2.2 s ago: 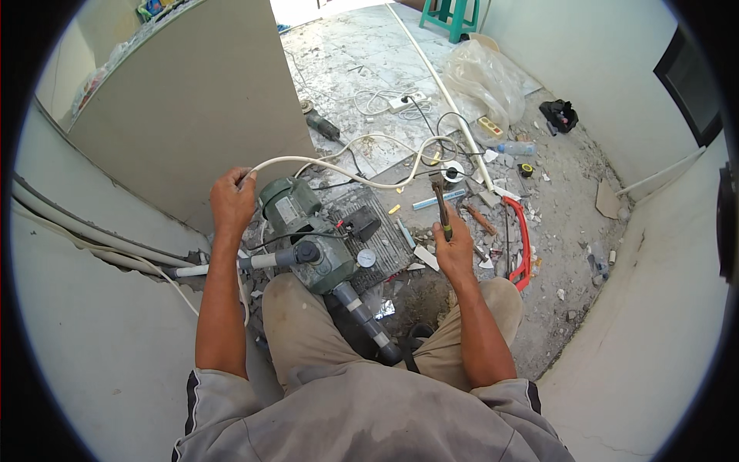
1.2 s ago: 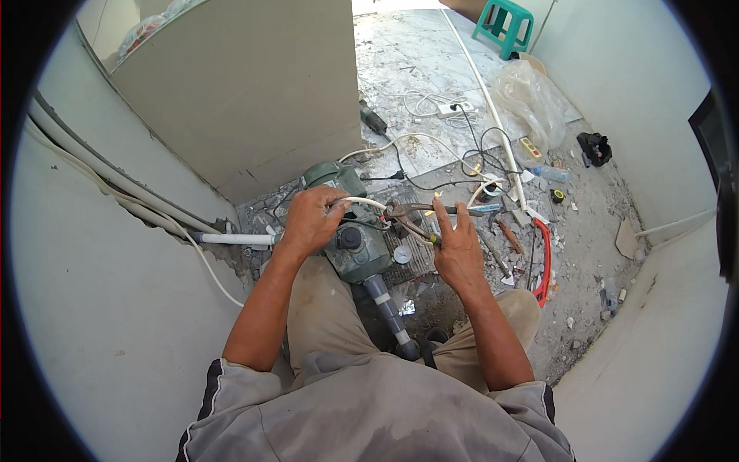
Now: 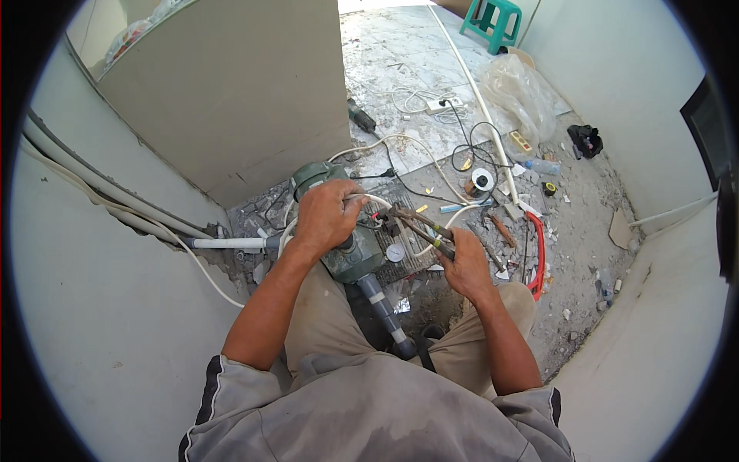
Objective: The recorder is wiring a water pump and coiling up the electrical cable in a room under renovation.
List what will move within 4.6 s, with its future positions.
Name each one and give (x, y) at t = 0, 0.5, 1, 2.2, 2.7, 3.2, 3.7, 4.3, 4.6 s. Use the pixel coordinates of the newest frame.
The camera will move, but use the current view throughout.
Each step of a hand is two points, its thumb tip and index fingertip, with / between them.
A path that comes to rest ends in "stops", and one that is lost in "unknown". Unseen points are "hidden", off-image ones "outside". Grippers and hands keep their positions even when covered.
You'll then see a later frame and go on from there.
pliers with yellow-green handles: (423, 228) (432, 249) (417, 255) (427, 248) (447, 241) (542, 230) (508, 201) hidden hidden
long white electrical cable: (445, 228) (438, 241) (440, 242) (444, 238) (454, 233) (427, 222) (411, 233) (323, 228) (464, 105)
white power supply cable: (224, 295) (250, 308) (241, 302) (252, 296) (243, 305) (259, 298) (326, 289) (275, 301) (241, 328)
left hand: (364, 201)/(360, 194) (385, 219)/(380, 214) (373, 220)/(372, 216) (379, 220)/(378, 220) (379, 224)/(373, 222) (382, 216)/(373, 207) (346, 203)/(331, 189) (239, 181)/(237, 169) (339, 290)/(341, 249)
right hand: (442, 254)/(452, 235) (440, 270)/(450, 258) (426, 276)/(438, 274) (447, 272)/(455, 256) (445, 262)/(455, 267) (526, 252)/(532, 253) (452, 231)/(466, 194) (353, 246)/(354, 233) (444, 99)/(449, 106)

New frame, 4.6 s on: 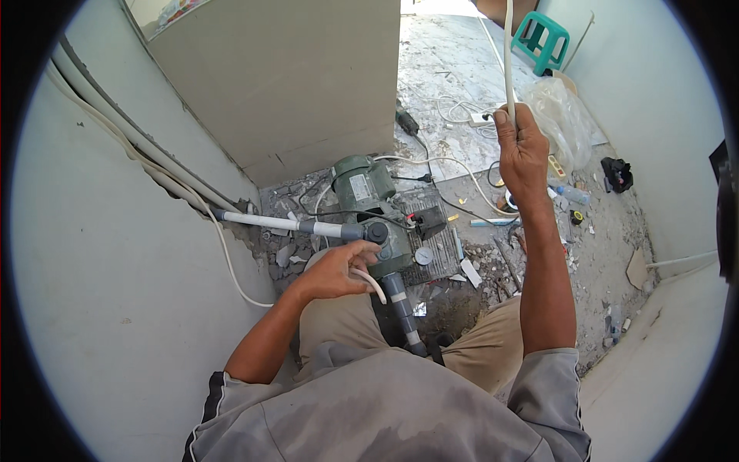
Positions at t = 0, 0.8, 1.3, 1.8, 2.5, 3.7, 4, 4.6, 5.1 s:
long white electrical cable: (512, 121) (375, 36) (333, 121) (336, 193) (373, 165) (347, 69) (415, 134) (427, 166) (420, 207)
white power supply cable: (263, 305) (334, 277) stops
left hand: (365, 283)/(373, 244) (159, 95)/(177, 102) (339, 131)/(346, 144) (323, 157)/(322, 175) (378, 178)/(359, 191) (258, 52)/(272, 64) (393, 68)/(402, 100) (427, 158)/(422, 173) (420, 170)/(416, 170)
right hand: (494, 113)/(496, 121) (528, 112)/(530, 117) (370, 210)/(372, 199) (449, 172)/(452, 166) (420, 174)/(428, 178) (576, 181)/(578, 170) (471, 228)/(470, 225) (452, 168)/(459, 143) (439, 182)/(451, 160)

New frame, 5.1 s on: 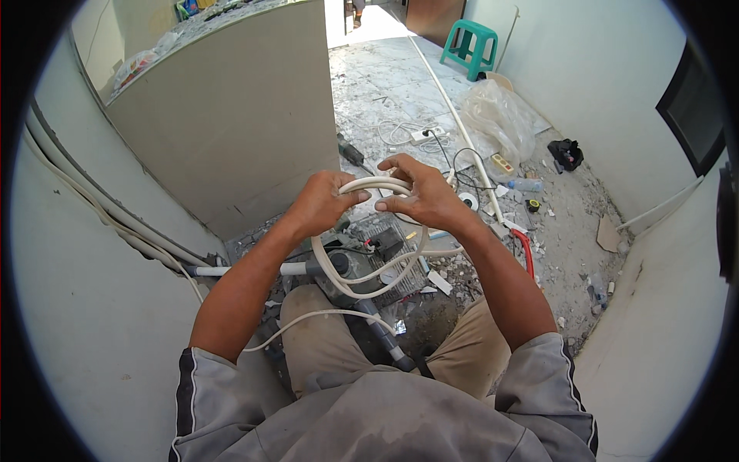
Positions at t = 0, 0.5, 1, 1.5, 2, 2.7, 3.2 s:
long white electrical cable: (369, 231) (376, 212) (350, 196) (359, 201) (258, 224) (317, 243) (345, 248)
left hand: (363, 197)/(360, 198) (338, 173)/(340, 176) (297, 161)/(301, 172) (315, 151)/(320, 162) (206, 218)/(220, 232) (285, 206)/(279, 211) (312, 219)/(303, 219)
right hand: (382, 205)/(390, 182) (417, 203)/(427, 189) (433, 244)/(425, 272) (446, 229)/(431, 249) (303, 211)/(307, 224) (424, 163)/(433, 149) (423, 165)/(425, 164)

